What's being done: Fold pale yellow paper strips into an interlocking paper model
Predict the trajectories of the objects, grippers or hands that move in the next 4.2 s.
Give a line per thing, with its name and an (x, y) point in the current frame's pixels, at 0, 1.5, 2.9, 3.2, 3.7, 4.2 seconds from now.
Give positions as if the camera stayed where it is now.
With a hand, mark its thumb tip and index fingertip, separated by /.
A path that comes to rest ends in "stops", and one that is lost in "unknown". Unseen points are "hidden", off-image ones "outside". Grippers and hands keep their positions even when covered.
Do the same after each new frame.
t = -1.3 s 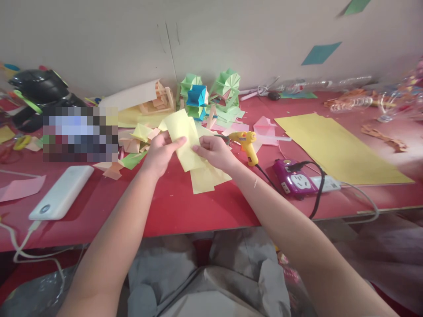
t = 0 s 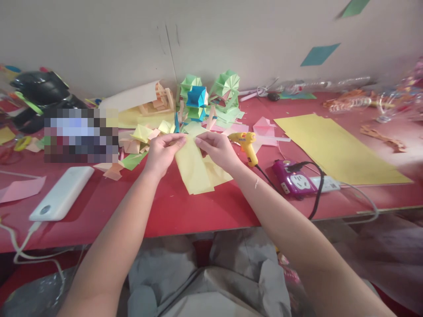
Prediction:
pale yellow paper strip: (192, 165) (194, 178) (187, 176) (188, 175) (180, 180) (180, 180)
left hand: (189, 138)/(187, 135) (195, 149)/(193, 141) (195, 151)/(189, 141) (194, 148)/(190, 145) stops
right hand: (193, 139)/(195, 144) (194, 143)/(193, 147) (189, 147)/(194, 150) (190, 145)/(194, 148) (194, 147)/(192, 147) (193, 147)/(191, 146)

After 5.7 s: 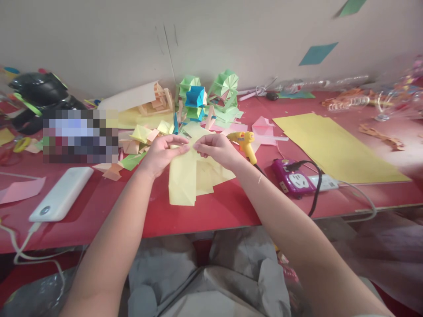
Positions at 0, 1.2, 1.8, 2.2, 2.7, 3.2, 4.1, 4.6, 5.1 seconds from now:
pale yellow paper strip: (183, 174) (192, 156) (194, 142) (197, 139) (196, 138) (184, 147) (181, 153) (183, 154) (183, 158)
left hand: (191, 148)/(187, 143) (188, 139)/(186, 145) (188, 140)/(183, 148) (188, 141)/(182, 151) (185, 145)/(182, 146) (175, 143)/(174, 144) (171, 141)/(172, 144) (174, 143)/(176, 146) (181, 148)/(184, 149)
right hand: (190, 147)/(196, 150) (203, 133)/(208, 138) (212, 123)/(215, 130) (215, 119)/(218, 128) (215, 120)/(218, 129) (205, 133)/(205, 130) (201, 149)/(200, 151) (195, 144)/(195, 148) (194, 147)/(192, 154)

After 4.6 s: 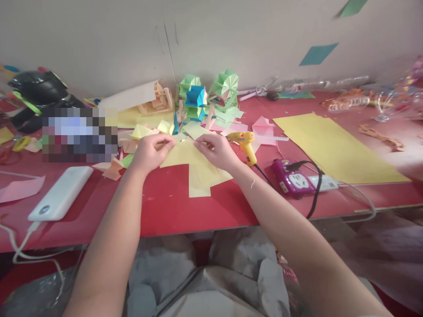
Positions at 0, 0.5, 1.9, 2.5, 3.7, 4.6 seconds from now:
pale yellow paper strip: (183, 153) (183, 157) (192, 153) (186, 153) (188, 159) (190, 161)
left hand: (174, 143)/(176, 145) (181, 148)/(184, 148) (190, 142)/(187, 144) (186, 141)/(185, 136) (190, 143)/(188, 140) (195, 146)/(192, 144)
right hand: (195, 144)/(195, 148) (194, 146)/(192, 154) (194, 139)/(194, 140) (203, 143)/(186, 142) (192, 146)/(196, 145) (189, 146)/(198, 146)

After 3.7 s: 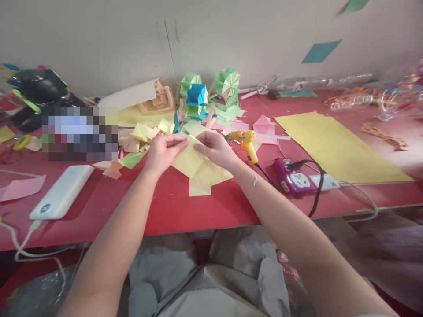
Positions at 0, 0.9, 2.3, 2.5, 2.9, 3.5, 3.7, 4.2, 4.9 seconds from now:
pale yellow paper strip: (188, 158) (191, 160) (192, 158) (193, 158) (192, 159) (197, 150) (196, 153) (196, 153) (192, 147)
left hand: (191, 142)/(188, 139) (195, 145)/(192, 143) (194, 147)/(192, 140) (195, 147)/(193, 142) (195, 147)/(192, 145) (194, 144)/(191, 139) (192, 140)/(188, 139) (192, 141)/(187, 141) (186, 133)/(185, 136)

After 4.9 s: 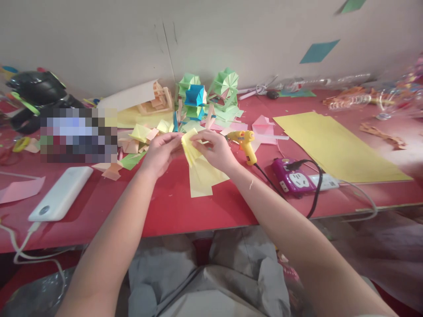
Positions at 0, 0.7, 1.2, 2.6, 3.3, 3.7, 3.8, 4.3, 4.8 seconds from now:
pale yellow paper strip: (191, 148) (190, 154) (190, 152) (186, 157) (189, 156) (191, 156) (191, 156) (189, 153) (192, 148)
left hand: (185, 134)/(185, 136) (191, 144)/(185, 142) (189, 145)/(185, 139) (188, 139)/(187, 136) (194, 146)/(191, 141) (194, 147)/(192, 141) (194, 147)/(192, 140) (191, 143)/(188, 141) (190, 142)/(185, 143)
right hand: (192, 141)/(192, 144) (198, 143)/(187, 140) (198, 147)/(184, 141) (188, 146)/(188, 141) (188, 146)/(200, 145) stops

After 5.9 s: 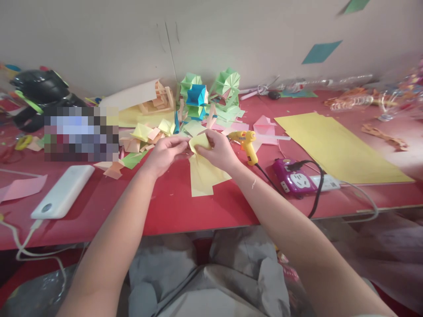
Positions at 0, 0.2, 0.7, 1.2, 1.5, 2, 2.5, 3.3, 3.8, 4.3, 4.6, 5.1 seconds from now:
pale yellow paper strip: (198, 144) (197, 144) (195, 148) (193, 150) (194, 151) (191, 151) (193, 150) (198, 147) (196, 149) (196, 150) (196, 148) (195, 146)
left hand: (194, 143)/(194, 144) (195, 144)/(193, 141) (196, 142)/(192, 143) (196, 144)/(198, 139) (196, 144)/(196, 140) (190, 139)/(193, 139) (192, 142)/(193, 142) (193, 144)/(194, 148) (195, 141)/(195, 145) (193, 138)/(193, 144) (196, 143)/(196, 138) (192, 142)/(188, 134)
right hand: (197, 148)/(199, 144) (195, 148)/(197, 141) (188, 148)/(196, 144) (196, 144)/(198, 144) (196, 145)/(195, 145) (194, 144)/(196, 145) (193, 145)/(196, 145) (194, 147)/(197, 147) (199, 147)/(196, 150) (193, 153)/(191, 149) (195, 153)/(188, 144) (194, 140)/(200, 141)

